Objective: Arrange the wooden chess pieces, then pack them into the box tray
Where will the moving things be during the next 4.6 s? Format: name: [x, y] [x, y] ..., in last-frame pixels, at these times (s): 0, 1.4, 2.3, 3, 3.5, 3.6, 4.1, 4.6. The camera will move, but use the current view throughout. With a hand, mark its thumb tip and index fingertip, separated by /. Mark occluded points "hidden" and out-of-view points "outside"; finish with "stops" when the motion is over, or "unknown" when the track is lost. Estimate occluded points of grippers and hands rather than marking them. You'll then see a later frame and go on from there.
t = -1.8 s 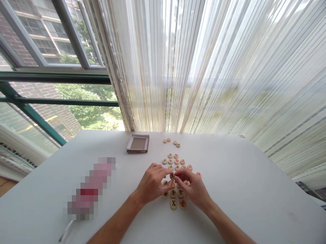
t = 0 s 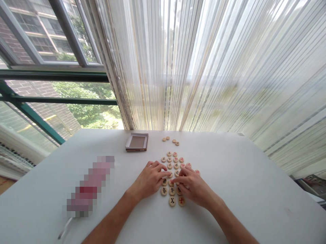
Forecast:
left hand: [164, 177]/[174, 174] [163, 176]/[172, 174] [163, 176]/[173, 173] [165, 179]/[168, 175] [168, 182]/[168, 176] [171, 186]/[169, 178] [172, 189]/[169, 179] [173, 197]/[170, 182]
right hand: [180, 181]/[171, 182] [184, 175]/[175, 173] [184, 176]/[175, 175] [181, 185]/[171, 186] [182, 187]/[175, 192] [185, 185]/[178, 191] [187, 187]/[180, 193] [192, 194]/[181, 199]

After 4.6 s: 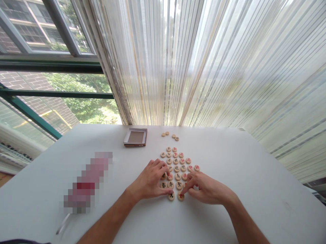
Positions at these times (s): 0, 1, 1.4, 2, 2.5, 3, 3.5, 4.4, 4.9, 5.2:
left hand: [173, 193]/[169, 178] [168, 178]/[165, 174] [167, 182]/[164, 174] [165, 182]/[162, 173] [162, 174]/[163, 170] [158, 175]/[156, 168] [158, 167]/[155, 165] stops
right hand: [192, 189]/[181, 195] [187, 187]/[183, 185] [183, 192]/[188, 188] [184, 179]/[190, 182] [185, 171]/[191, 177] [178, 180]/[164, 176] [178, 180]/[164, 176] [187, 170]/[174, 164] [187, 169]/[175, 164] [189, 167]/[177, 162]

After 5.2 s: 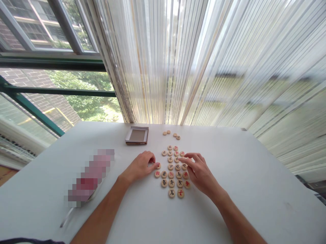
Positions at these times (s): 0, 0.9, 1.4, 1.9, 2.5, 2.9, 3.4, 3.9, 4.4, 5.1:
round wooden chess piece with red character: [175, 135] [175, 135] [175, 135] [175, 135] [175, 135] [175, 134] [174, 136] [173, 139] [176, 164] [175, 162]
plain round wooden chess piece: [165, 134] [165, 134] [165, 134] [165, 133] hidden hidden hidden hidden [159, 140] [159, 140]
plain round wooden chess piece: [169, 132] [169, 132] [169, 132] [169, 132] [169, 132] hidden hidden hidden [164, 139] [164, 139]
left hand: [158, 163]/[154, 163] [154, 153]/[157, 154] [163, 136]/[164, 138] [166, 133]/[167, 129] [169, 135]/[171, 133] [172, 137]/[176, 133] [170, 139]/[173, 138] [174, 142]/[176, 137] [177, 167]/[178, 164] [175, 163]/[176, 161]
right hand: [190, 165]/[178, 160] [202, 147]/[198, 147] [203, 147]/[197, 148] [202, 148]/[197, 149] [202, 147]/[197, 149] [202, 147]/[196, 148] [201, 147]/[196, 148] [198, 149]/[195, 148] [180, 169]/[175, 164] [178, 170]/[175, 161]

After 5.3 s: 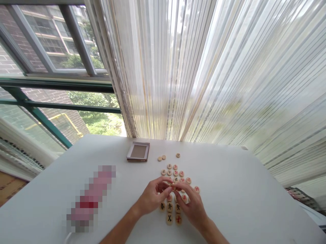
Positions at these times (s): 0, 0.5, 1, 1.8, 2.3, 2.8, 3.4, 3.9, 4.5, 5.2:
round wooden chess piece with red character: [173, 185] [170, 188] [168, 184] [169, 186] [173, 184] [169, 189] [170, 184] [169, 184] [169, 186] [167, 188]
left hand: [173, 189]/[175, 183] [170, 191]/[172, 184] [169, 190]/[168, 180] [169, 190]/[172, 180] [161, 179]/[162, 175] [166, 185]/[168, 181] [167, 187]/[170, 182] [169, 188]/[170, 181] [169, 191]/[170, 183] [171, 192]/[166, 189]
right hand: [177, 193]/[174, 186] [175, 192]/[169, 186] [172, 184]/[168, 182] [173, 188]/[171, 186] [175, 188]/[172, 179] [170, 192]/[170, 190] [173, 188]/[170, 178] [171, 192]/[167, 182] [171, 191]/[170, 186] [169, 194]/[167, 190]

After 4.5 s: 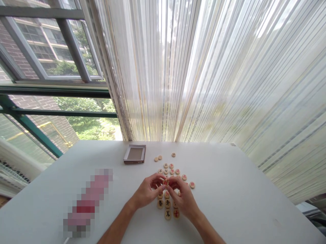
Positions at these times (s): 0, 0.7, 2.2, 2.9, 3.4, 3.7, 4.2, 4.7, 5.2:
left hand: [166, 186]/[167, 180] [168, 187]/[163, 186] [168, 188]/[169, 181] [169, 191]/[168, 185] [167, 187]/[169, 181] [167, 186]/[168, 180] [167, 187]/[166, 183] [166, 185]/[165, 187] [165, 186]/[167, 181]

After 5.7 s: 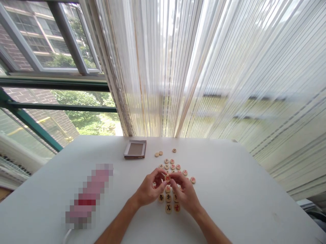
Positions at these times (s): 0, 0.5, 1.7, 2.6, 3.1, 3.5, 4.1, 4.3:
round wooden chess piece with red character: [168, 178] [168, 178] [161, 172] [159, 177] [159, 177] [159, 177] hidden hidden
left hand: [168, 182]/[167, 176] [169, 184]/[169, 177] [162, 177]/[161, 170] [163, 176]/[162, 176] [164, 178]/[162, 178] [163, 178]/[162, 176] [159, 172]/[160, 172] [157, 175]/[158, 173]
right hand: [171, 180]/[168, 177] [171, 180]/[170, 178] [175, 176]/[172, 175] [175, 176]/[172, 175] [175, 177]/[172, 176] [174, 178]/[171, 177] [168, 190]/[160, 183] [167, 190]/[158, 183]

